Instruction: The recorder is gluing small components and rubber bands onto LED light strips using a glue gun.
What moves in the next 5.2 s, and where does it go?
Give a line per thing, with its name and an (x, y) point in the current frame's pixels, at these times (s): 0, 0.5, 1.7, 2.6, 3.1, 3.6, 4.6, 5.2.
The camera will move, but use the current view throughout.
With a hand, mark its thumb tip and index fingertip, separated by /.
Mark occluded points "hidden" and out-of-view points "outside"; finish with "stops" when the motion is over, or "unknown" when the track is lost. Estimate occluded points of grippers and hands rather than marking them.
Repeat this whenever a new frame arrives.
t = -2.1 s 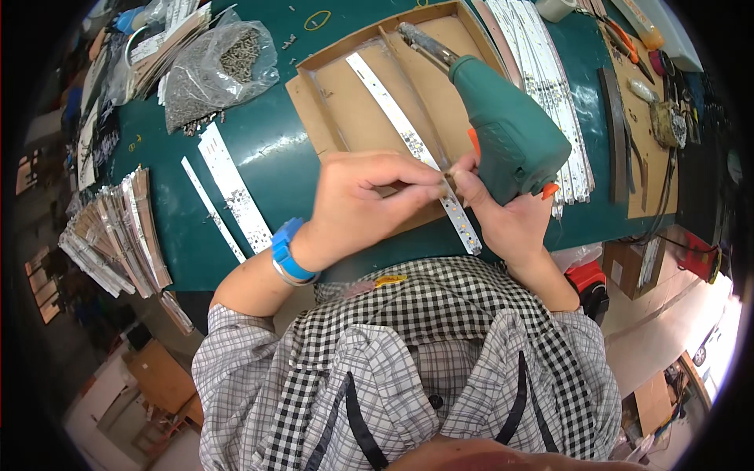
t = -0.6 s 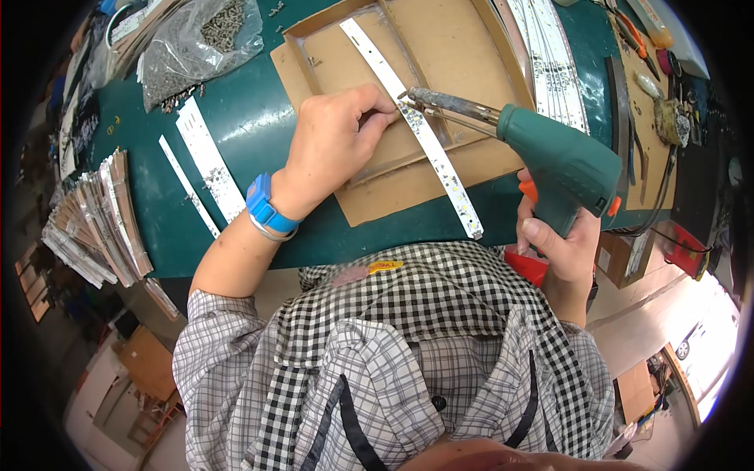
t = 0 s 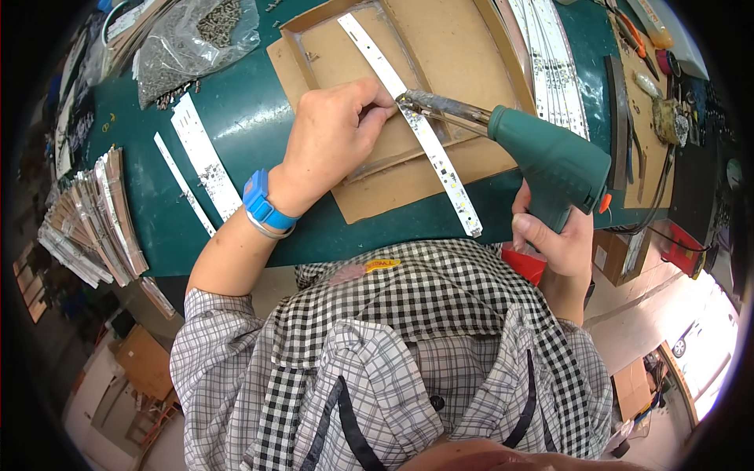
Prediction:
green soldering gun with orange trigger: (540, 151) (624, 151) (672, 161) (552, 127) (511, 118) (521, 110) (531, 120) (515, 92)
white LED strip: (417, 122) (417, 122) (297, 155) (226, 177) hidden hidden hidden hidden
white LED strip: hidden hidden (579, 76) (431, 112) (415, 117) (414, 112) (419, 119) (419, 119)
small metal spring contact: (397, 107) (396, 107) (268, 145) hidden hidden hidden hidden hidden
small metal spring contact: hidden hidden hidden hidden hidden hidden (344, 45) (435, 128)
left hand: (386, 108)/(386, 100) (388, 108)/(387, 101) (329, 244)/(348, 218) (248, 225)/(263, 207) (313, 57)/(303, 51) (306, 40)/(308, 39) (328, 45)/(339, 39) (415, 122)/(415, 112)
right hand: (515, 221)/(522, 174) (586, 229)/(591, 154) (599, 178)/(643, 143) (481, 188)/(515, 131) (453, 173)/(476, 146) (458, 169)/(490, 117) (471, 165)/(490, 156) (450, 154)/(475, 108)

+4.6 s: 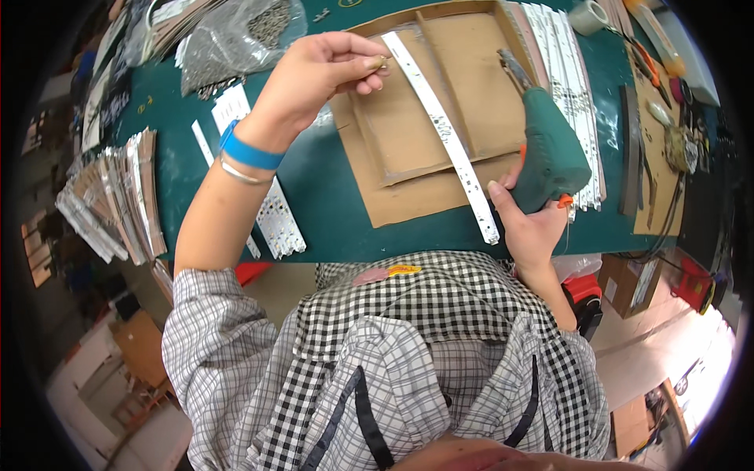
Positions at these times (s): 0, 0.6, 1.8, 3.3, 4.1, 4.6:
green soldering gun with orange trigger: (549, 144) (535, 117) (568, 132) (581, 131) stops
small metal spring contact: (386, 62) (465, 144) (478, 173) (488, 176) (485, 184) (487, 183)
left hand: (373, 61)/(382, 56) (448, 137)/(448, 128) (467, 177)/(464, 146) (471, 166)/(484, 164) (477, 193)/(482, 175) (476, 184)/(481, 175)
right hand: (492, 183)/(510, 175) (475, 169)/(499, 130) (486, 178)/(504, 158) (493, 188)/(529, 118) (491, 192)/(520, 132) (490, 196)/(520, 134)

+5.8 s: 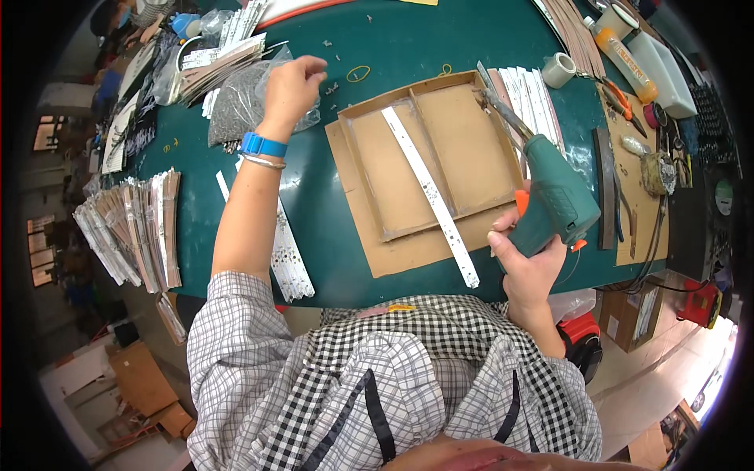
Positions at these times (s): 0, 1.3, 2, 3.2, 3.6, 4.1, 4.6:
green soldering gun with orange trigger: (554, 186) (542, 170) (498, 169) (549, 193) (538, 214) (533, 217) (601, 203)
small metal spring contact: hidden (433, 183) (448, 222) (429, 187) stops
left hand: (326, 74)/(327, 62) (422, 179)/(430, 176) (438, 228)/(441, 215) (417, 189)/(420, 183) stops
right hand: (490, 234)/(526, 185) (489, 225)/(505, 191) (453, 222)/(463, 202) (509, 244)/(521, 207) (516, 271)/(524, 230) (513, 272)/(520, 239) (565, 265)/(577, 211)

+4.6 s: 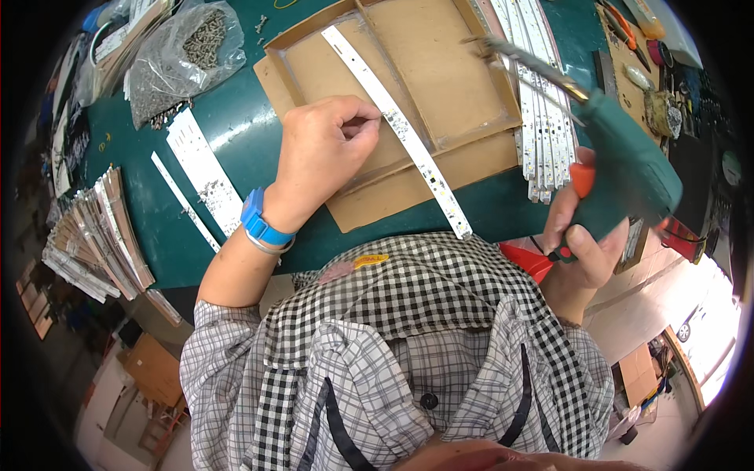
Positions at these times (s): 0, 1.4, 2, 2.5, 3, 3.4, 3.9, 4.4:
green soldering gun with orange trigger: (620, 147) (623, 91) (618, 88) (573, 136) (479, 114) (539, 112) (549, 102) (508, 73)
white LED strip: (404, 131) (224, 195) (227, 200) hidden hidden hidden hidden hidden
white LED strip: hidden hidden hidden (454, 108) (394, 123) stops
left hand: (369, 121)/(372, 113) (239, 242)/(256, 233) (239, 154)/(247, 138) (260, 42)/(261, 31) (260, 47)/(257, 40) (245, 54)/(245, 49) (240, 59)/(242, 46) (379, 146)/(378, 122)
right hand: (578, 223)/(585, 148) (585, 114)/(605, 110) (582, 114)/(603, 111) (501, 191)/(532, 139) (448, 166)/(468, 132) (479, 166)/(502, 136) (489, 159)/(507, 133) (447, 144)/(451, 124)

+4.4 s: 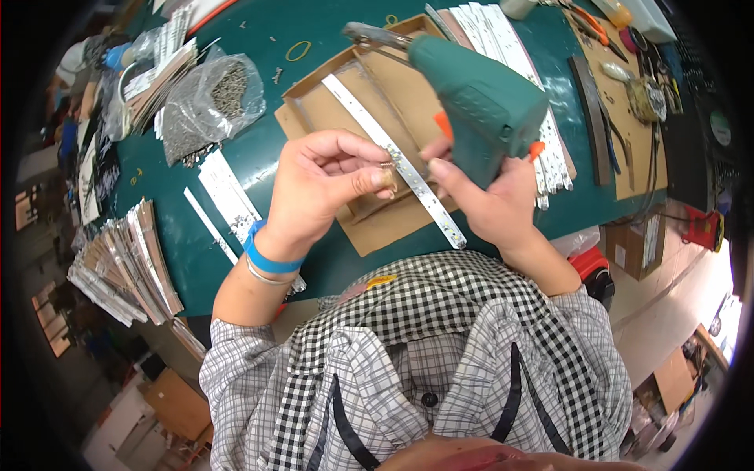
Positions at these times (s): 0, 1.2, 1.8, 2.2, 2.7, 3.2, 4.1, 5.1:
green soldering gun with orange trigger: (477, 97) (492, 115) (522, 141) (530, 146) (531, 150) (530, 157) (516, 160) (520, 159)
small metal spring contact: (391, 168) (372, 143) (383, 147) (384, 146) (387, 146) (387, 146) (388, 145) (395, 146)
left hand: (379, 172)/(378, 153) (362, 149)/(362, 141) (373, 154)/(375, 146) (375, 157)/(378, 148) (375, 156)/(380, 150) (376, 153)/(377, 147) (378, 152)/(381, 146) (385, 151)/(385, 147)
right hand: (435, 165)/(438, 149) (466, 181)/(470, 161) (503, 207)/(505, 157) (513, 214)/(513, 162) (514, 217)/(516, 162) (515, 224)/(517, 169) (505, 224)/(505, 187) (507, 224)/(508, 185)

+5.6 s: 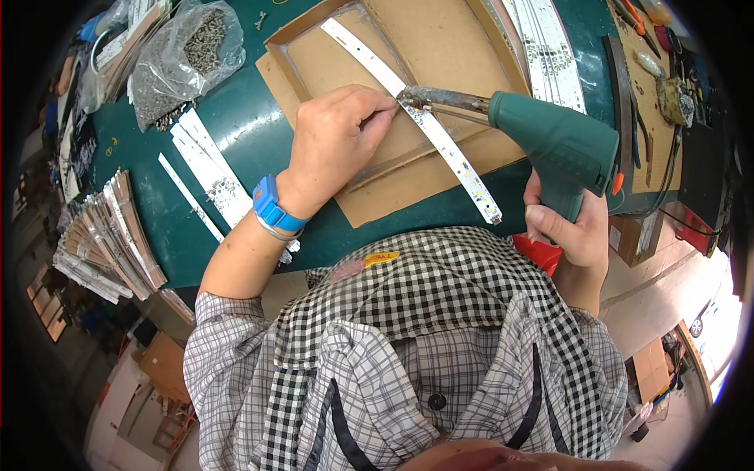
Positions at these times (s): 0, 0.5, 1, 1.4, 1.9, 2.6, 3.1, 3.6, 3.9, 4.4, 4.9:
green soldering gun with orange trigger: (549, 137) (627, 124) (681, 140) (613, 93) (611, 83) (653, 121) (485, 98) (465, 116) (499, 112) (551, 94) (515, 77)
white LED strip: (421, 117) (421, 117) (421, 117) (421, 117) (394, 110) (244, 196) (231, 197) stops
white LED strip: hidden hidden hidden hidden hidden (508, 59) (371, 102) stops
small metal spring contact: (401, 105) (399, 104) (401, 102) (399, 106) (364, 110) hidden hidden hidden hidden hidden hidden
small metal spring contact: hidden hidden hidden hidden hidden hidden hidden hidden hidden (297, 44) (414, 143)
left hand: (387, 109)/(390, 103) (386, 109)/(388, 105) (386, 107)/(387, 99) (387, 145)/(402, 116) (423, 219)/(424, 202) (276, 240)/(286, 226) (258, 218)/(269, 197) (256, 27)/(255, 22) (274, 35)/(285, 24) (290, 50)/(296, 39) (413, 154)/(412, 126)
right hand: (529, 210)/(531, 169) (602, 203)/(589, 128) (617, 144)/(649, 135) (567, 132)/(612, 104) (566, 122)/(603, 103) (563, 186)/(614, 117) (430, 165)/(443, 140) (443, 179)/(461, 122) (459, 168)/(474, 139) (484, 157)/(506, 126) (444, 154)/(460, 135)

